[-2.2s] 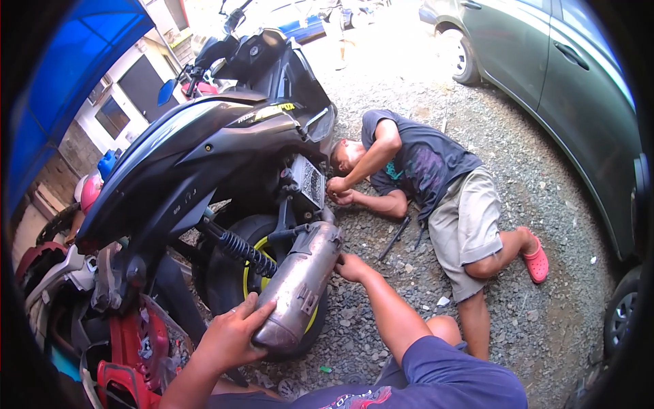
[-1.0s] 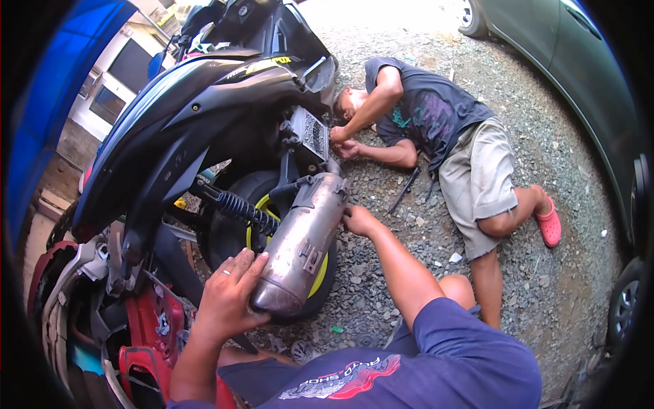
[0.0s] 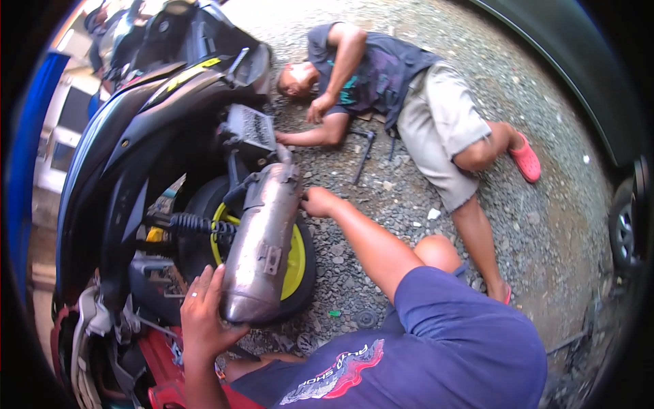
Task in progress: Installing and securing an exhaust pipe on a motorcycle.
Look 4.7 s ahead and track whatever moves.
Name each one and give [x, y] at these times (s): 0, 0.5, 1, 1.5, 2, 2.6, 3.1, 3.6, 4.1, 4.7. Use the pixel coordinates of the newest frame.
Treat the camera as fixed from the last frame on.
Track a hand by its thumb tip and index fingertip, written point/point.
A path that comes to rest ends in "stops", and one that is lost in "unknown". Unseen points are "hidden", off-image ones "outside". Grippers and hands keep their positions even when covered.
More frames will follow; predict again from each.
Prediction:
silver exhaust muffler: [263, 241] [266, 240] [259, 220] [259, 237] [259, 237] [261, 246] [262, 241] [261, 244] stops
left hand: [242, 326]/[219, 268] [241, 327]/[221, 272] [340, 287]/[386, 225] [505, 394]/[565, 384] [338, 307]/[370, 256] [214, 250]/[175, 215] [254, 265]/[219, 227] [234, 263]/[204, 232] [178, 297]/[161, 271] [164, 296]/[151, 273]
right hand: [298, 204]/[303, 205] [290, 206]/[293, 206] [292, 203]/[294, 203] [300, 200]/[301, 205] [287, 209]/[287, 205] [296, 208]/[296, 204] [296, 208]/[296, 203] [295, 209]/[295, 205] [297, 210]/[299, 209] [318, 228]/[325, 226]

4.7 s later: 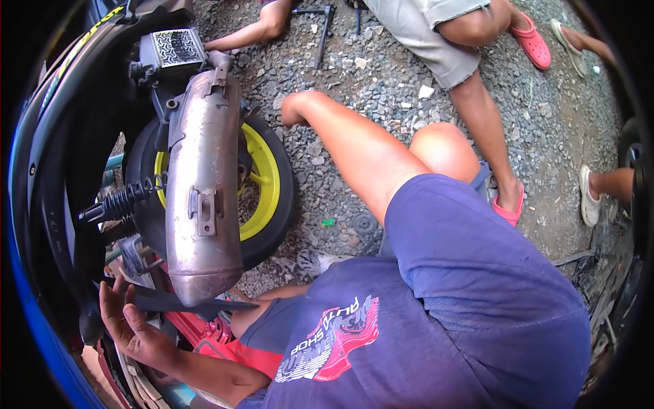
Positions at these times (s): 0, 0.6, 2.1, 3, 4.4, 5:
left hand: [121, 304]/[104, 282] [152, 232]/[131, 197] [123, 318]/[104, 295] [191, 298]/[124, 234] [231, 281]/[155, 295] [187, 304]/[138, 299]
right hand: [284, 130]/[293, 125] [305, 133]/[313, 130] [318, 134]/[323, 133] [316, 134]/[325, 134] [247, 113]/[255, 114] [246, 113]/[253, 113]

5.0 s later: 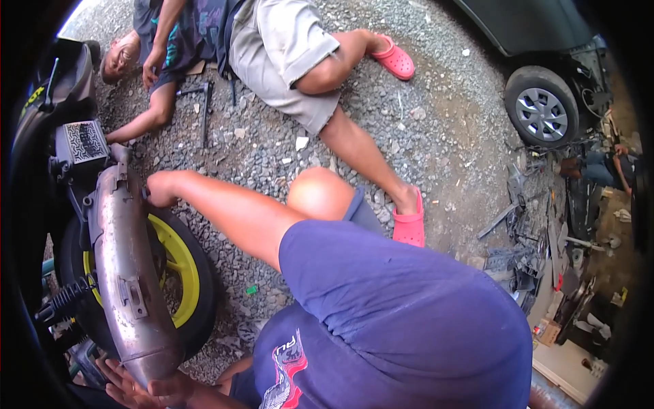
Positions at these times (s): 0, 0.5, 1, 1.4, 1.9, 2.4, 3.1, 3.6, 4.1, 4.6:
silver exhaust muffler: [129, 274] [133, 272] [133, 274] [133, 278] [133, 277] [134, 275] [142, 265] [135, 282] stops
left hand: [150, 384]/[107, 389] [159, 389]/[111, 377] [162, 371]/[128, 378] [165, 366]/[126, 378] [162, 368]/[123, 381] [165, 367]/[126, 379] [140, 401]/[79, 366] [136, 406]/[82, 353] [139, 404]/[89, 356] [139, 392]/[88, 348]
right hand: [153, 200]/[159, 199] [156, 195]/[159, 192] [155, 199]/[162, 201] [156, 197]/[162, 201] [156, 200]/[155, 194] [155, 197]/[157, 200] [163, 197]/[170, 196] [174, 188]/[180, 172] [196, 38]/[198, 13] [590, 47]/[571, 33]

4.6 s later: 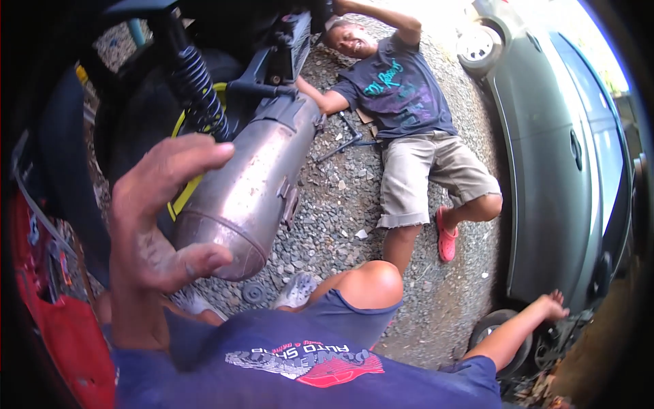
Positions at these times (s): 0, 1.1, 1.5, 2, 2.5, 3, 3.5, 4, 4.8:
yellow-handled screwdriver: hidden [518, 364] [499, 353] [471, 173] [340, 111] [326, 99] [330, 99] [328, 102] [323, 106]
left hand: [236, 270]/[220, 151] [226, 195]/[219, 129] [224, 197]/[223, 134] [218, 205]/[216, 138] [170, 234]/[149, 168] [240, 225]/[220, 162] [244, 203]/[230, 136] [245, 204]/[231, 146] [242, 213]/[238, 156]
right hand: [566, 310]/[561, 298] [538, 334]/[534, 326] [529, 357]/[524, 346] [513, 177]/[510, 167] [383, 114]/[382, 105] [366, 95]/[364, 87] [364, 92]/[360, 79] [359, 100]/[355, 93] [348, 101]/[347, 95]

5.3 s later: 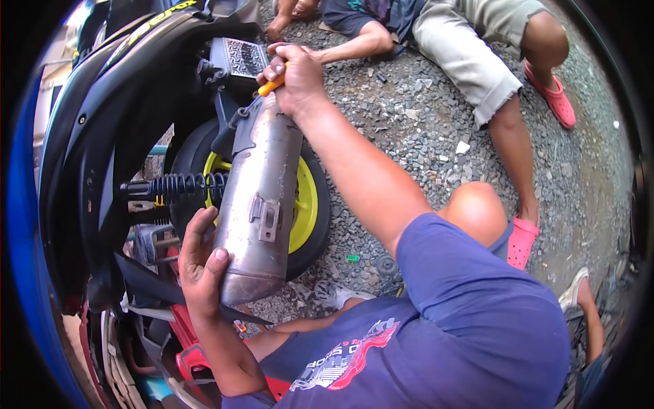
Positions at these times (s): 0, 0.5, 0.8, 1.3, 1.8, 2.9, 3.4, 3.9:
left hand: [223, 250]/[211, 208] [210, 258]/[194, 216] [249, 303]/[195, 242] [280, 299]/[200, 259] [290, 283]/[206, 274] [288, 286]/[232, 267] [287, 286]/[233, 267] [280, 291]/[236, 266]
right hand: [280, 44]/[274, 45] [278, 30]/[278, 38] [273, 36]/[272, 39] [275, 30]/[272, 39] [275, 44]/[276, 46] [284, 31]/[282, 39] [285, 23]/[278, 38] [295, 21]/[282, 43]

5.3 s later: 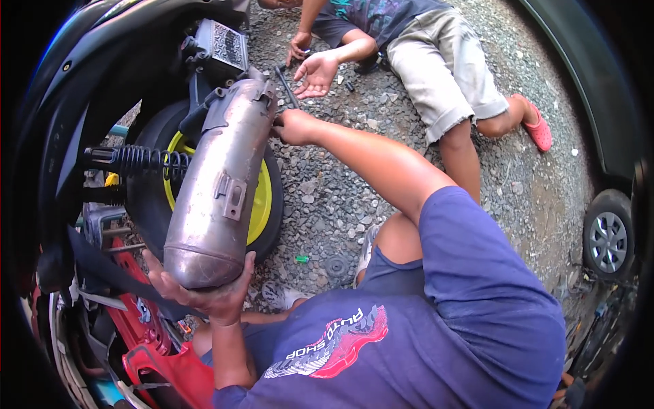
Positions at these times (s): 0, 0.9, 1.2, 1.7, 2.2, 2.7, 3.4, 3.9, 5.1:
silver exhaust muffler: [221, 180] [222, 183] [224, 180] [225, 180] [220, 184] [211, 189] [197, 208] [186, 212] [194, 214]
yellow-handled screwdriver: hidden hidden hidden [314, 135] [325, 77] [278, 53] [267, 58] [268, 58] [264, 63]
left hand: [248, 253]/[164, 274] [250, 252]/[166, 264] [249, 253]/[167, 265] [249, 253]/[160, 267] [255, 256]/[171, 267] [256, 253]/[175, 262] [248, 248]/[185, 254] [239, 247]/[195, 246] [251, 252]/[211, 249]
right hand: [273, 133]/[277, 131] [275, 131]/[275, 129] [274, 131]/[277, 130] [286, 123]/[286, 124] [320, 66]/[309, 61] [306, 21]/[302, 16] [285, 27]/[279, 26] [280, 34]/[279, 48] [262, 50]/[279, 55]

